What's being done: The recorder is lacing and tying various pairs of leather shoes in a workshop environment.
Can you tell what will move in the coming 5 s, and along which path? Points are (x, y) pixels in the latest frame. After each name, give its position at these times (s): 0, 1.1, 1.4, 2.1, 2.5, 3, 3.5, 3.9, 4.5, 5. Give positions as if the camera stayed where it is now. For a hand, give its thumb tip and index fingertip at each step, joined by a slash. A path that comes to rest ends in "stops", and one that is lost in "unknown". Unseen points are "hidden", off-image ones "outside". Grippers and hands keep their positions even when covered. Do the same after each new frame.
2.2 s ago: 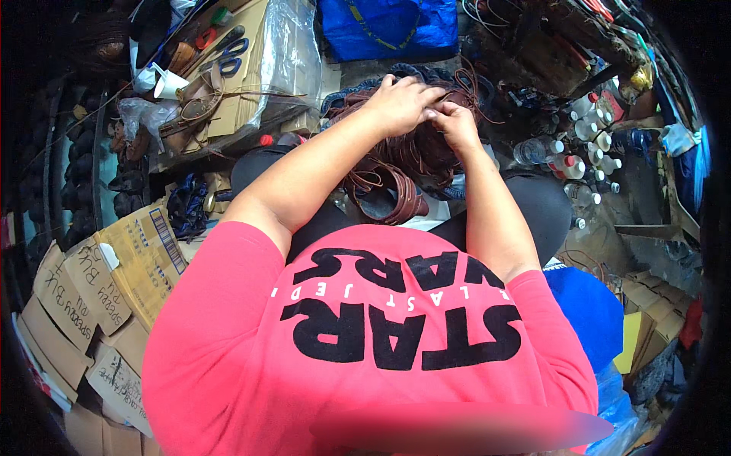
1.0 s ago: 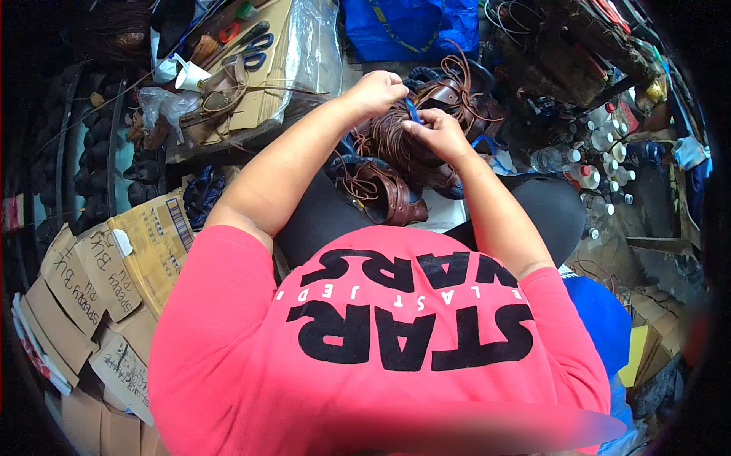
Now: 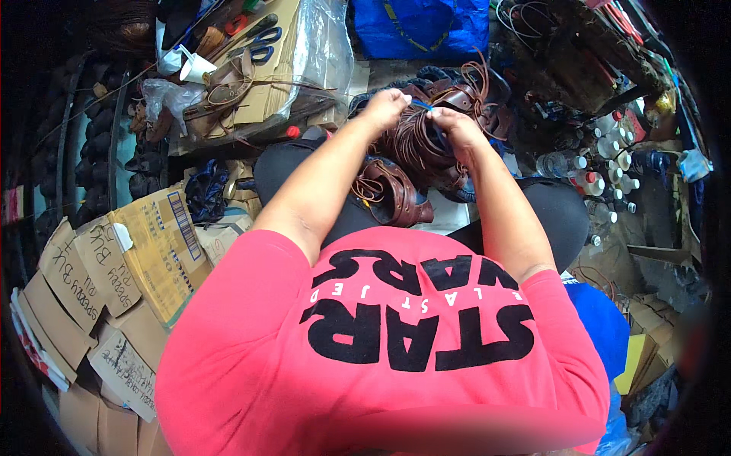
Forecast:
blue tying strap: (424, 106) (433, 127) (431, 114) (432, 112) (435, 111) (437, 113) (454, 137) (444, 120) stops
bundle of brown leather shoe uppers: (423, 139) (420, 141) (421, 142) (424, 142) (426, 143) (431, 145) (434, 146) stops
left hand: (412, 98)/(407, 107) (425, 114)/(417, 119) (437, 96)/(435, 122) (426, 118)/(429, 108) (432, 116)/(428, 107) (436, 115)/(429, 107) (435, 123)/(455, 116) (439, 120)/(443, 105) (439, 118)/(440, 105) (439, 122)/(451, 112)
right hand: (429, 114)/(425, 115) (430, 118)/(423, 112) (433, 110)/(429, 113) (436, 111)/(433, 116) (436, 112)/(436, 119) (439, 111)/(440, 118) (445, 121)/(443, 117) (444, 119)/(445, 118) (447, 116)/(444, 117) (447, 122)/(449, 117)

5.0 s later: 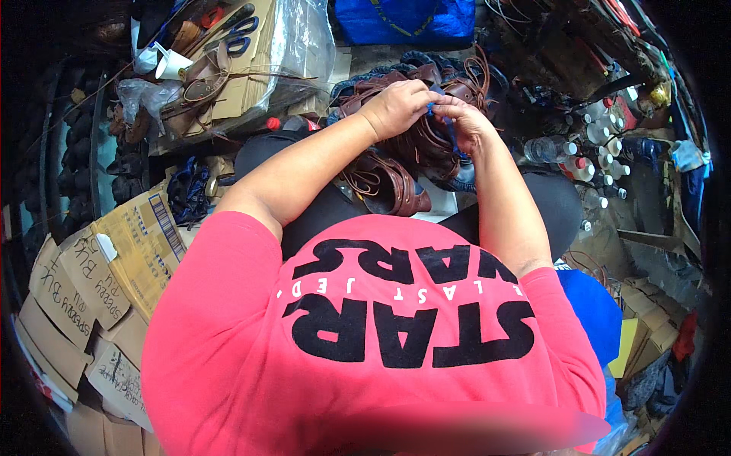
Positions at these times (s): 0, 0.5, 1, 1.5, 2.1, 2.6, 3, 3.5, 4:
left hand: (425, 109)/(437, 98) (426, 107)/(426, 101) (428, 105)/(426, 93) (428, 109)/(423, 104) stops

